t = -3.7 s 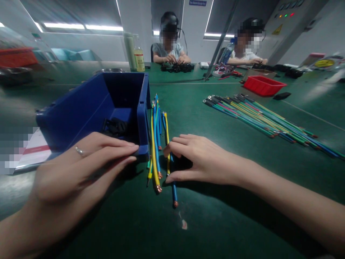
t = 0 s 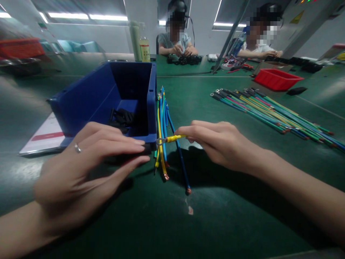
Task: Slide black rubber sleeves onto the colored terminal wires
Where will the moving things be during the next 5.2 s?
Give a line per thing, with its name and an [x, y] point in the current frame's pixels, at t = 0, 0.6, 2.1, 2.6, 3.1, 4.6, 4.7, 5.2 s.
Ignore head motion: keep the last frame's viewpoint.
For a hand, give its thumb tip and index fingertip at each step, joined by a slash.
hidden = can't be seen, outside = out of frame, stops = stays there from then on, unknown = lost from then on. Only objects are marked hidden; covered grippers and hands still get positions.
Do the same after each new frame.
yellow-green ring terminal wire: [180, 137] [178, 143] [172, 154] [168, 160] [177, 149] stops
black rubber sleeve: [147, 147] [148, 152] hidden hidden [158, 151] [163, 148] [162, 148] [165, 150]
left hand: [137, 155]/[140, 149] [138, 158]/[143, 156] unknown
right hand: [195, 135]/[173, 138] [187, 141]/[175, 145] [181, 152]/[170, 154] [177, 160]/[165, 156] [182, 148]/[175, 150] [183, 147]/[176, 147] [182, 147]/[176, 148] [181, 149]/[173, 149]

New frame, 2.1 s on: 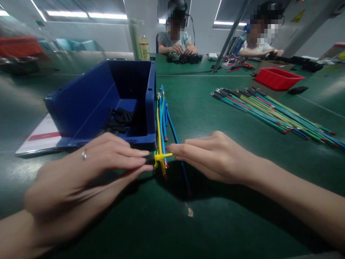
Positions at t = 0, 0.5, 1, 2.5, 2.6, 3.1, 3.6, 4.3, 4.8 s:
yellow-green ring terminal wire: [171, 155] [166, 161] [176, 150] [178, 146] [178, 146] [178, 148] [181, 139] [176, 146] [176, 147]
black rubber sleeve: hidden hidden [157, 152] [161, 149] [161, 149] [164, 151] [166, 140] [161, 149] [161, 149]
right hand: [180, 153]/[169, 154] [176, 162]/[163, 157] [181, 149]/[174, 151] [182, 148]/[175, 148] [181, 148]/[175, 148] [180, 150]/[173, 149] [179, 141]/[174, 147] [177, 145]/[172, 147] [177, 145]/[168, 146]

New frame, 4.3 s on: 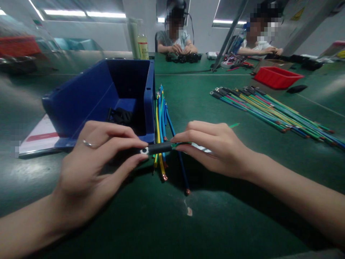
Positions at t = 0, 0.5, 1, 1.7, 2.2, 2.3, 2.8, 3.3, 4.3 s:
yellow-green ring terminal wire: [176, 145] [176, 146] [180, 150] [197, 112] [194, 128] [196, 130] [196, 125] [217, 112] [233, 106]
black rubber sleeve: [160, 148] [160, 148] [154, 146] [183, 93] [182, 116] [182, 116] [180, 108] [199, 99] [212, 96]
left hand: [136, 150]/[143, 144] [135, 150]/[145, 144] [130, 142]/[140, 137] [139, 151]/[134, 133] [139, 150]/[128, 144] [139, 149]/[126, 145] [138, 149]/[128, 144] [136, 148]/[127, 145] [139, 151]/[128, 146]
right hand: [176, 144]/[171, 146] [176, 145]/[168, 145] [181, 151]/[190, 160] [194, 117]/[201, 126] [196, 131]/[202, 135] [200, 136]/[203, 137] [199, 128]/[199, 127] [222, 112]/[226, 117] [238, 104]/[243, 106]

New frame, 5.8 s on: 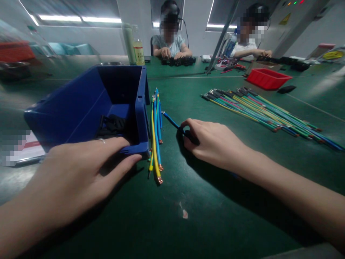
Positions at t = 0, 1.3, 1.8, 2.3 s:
blue ring terminal wire: [186, 134] [193, 124] [194, 123] [193, 117]
right hand: [187, 139]/[183, 133] [198, 123]/[195, 125] [198, 121]/[194, 123] [197, 118]/[189, 118]

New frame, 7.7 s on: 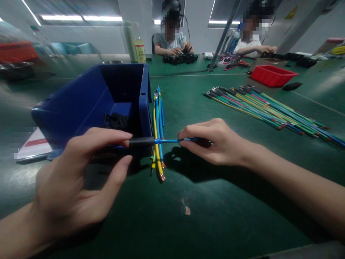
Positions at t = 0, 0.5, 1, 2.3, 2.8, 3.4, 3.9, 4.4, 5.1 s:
blue ring terminal wire: [188, 140] [189, 139] [189, 139] [186, 141] [184, 142] [182, 145] stops
black rubber sleeve: [142, 142] [156, 141] [157, 142] [157, 149] [154, 152] [150, 153] [151, 150] stops
right hand: [181, 144]/[180, 149] [180, 143]/[181, 149] [180, 142]/[180, 148] [181, 141]/[177, 145] [180, 139]/[177, 144] [178, 141]/[175, 145] [178, 141]/[175, 143] [177, 141]/[173, 143] [178, 143]/[172, 145]

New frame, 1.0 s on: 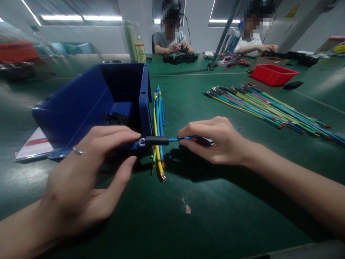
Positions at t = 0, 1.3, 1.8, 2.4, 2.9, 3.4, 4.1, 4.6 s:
blue ring terminal wire: [189, 138] [187, 140] [184, 141] [183, 144] [182, 142] [182, 143] [181, 143] [203, 132]
black rubber sleeve: [157, 141] [157, 148] [154, 151] [150, 152] [151, 149] [151, 146] [150, 148] [161, 119]
right hand: [181, 141]/[180, 147] [181, 140]/[177, 144] [180, 138]/[177, 143] [178, 140]/[176, 144] [179, 140]/[175, 142] [178, 140]/[173, 142] [178, 142]/[172, 144] [185, 126]/[183, 133]

